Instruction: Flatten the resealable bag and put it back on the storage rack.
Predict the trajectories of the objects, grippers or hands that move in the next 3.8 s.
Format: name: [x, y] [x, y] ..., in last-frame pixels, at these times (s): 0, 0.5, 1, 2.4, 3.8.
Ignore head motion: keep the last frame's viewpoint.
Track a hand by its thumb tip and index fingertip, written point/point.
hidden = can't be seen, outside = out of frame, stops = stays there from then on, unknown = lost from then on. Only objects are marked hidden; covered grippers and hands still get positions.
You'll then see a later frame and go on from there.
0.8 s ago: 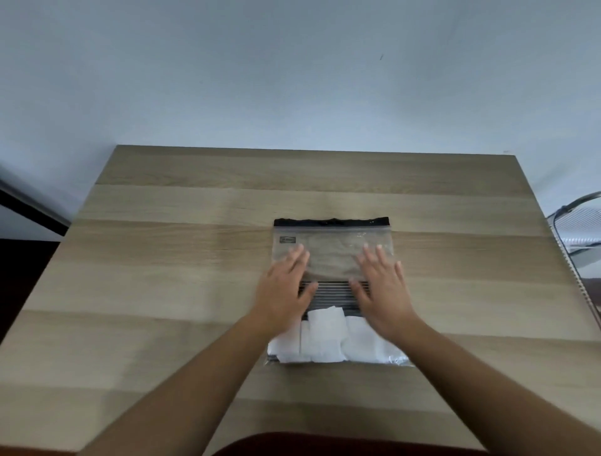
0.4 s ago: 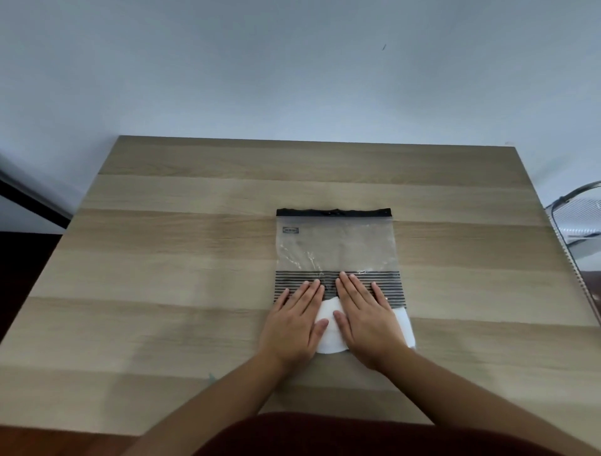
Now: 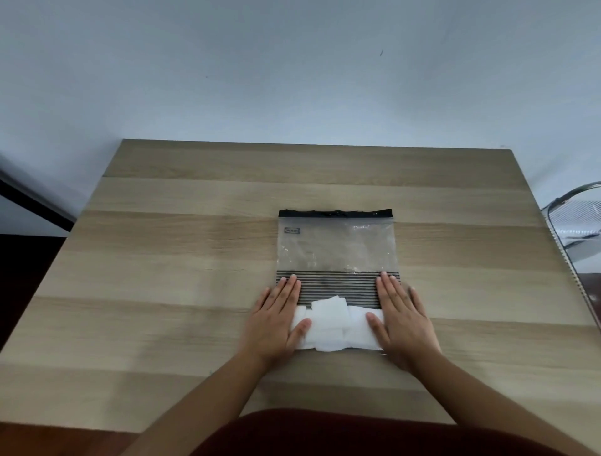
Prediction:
clear resealable bag with black stripes and white contents: [338, 275] [338, 275] [338, 275] [337, 269] outside
left hand: [306, 315]/[296, 278] [311, 249]/[300, 224] [313, 255]/[303, 229] [283, 265]/[278, 249] outside
right hand: [370, 311]/[383, 275] [330, 248]/[341, 221] [331, 255]/[340, 227] [394, 268]/[399, 266] outside

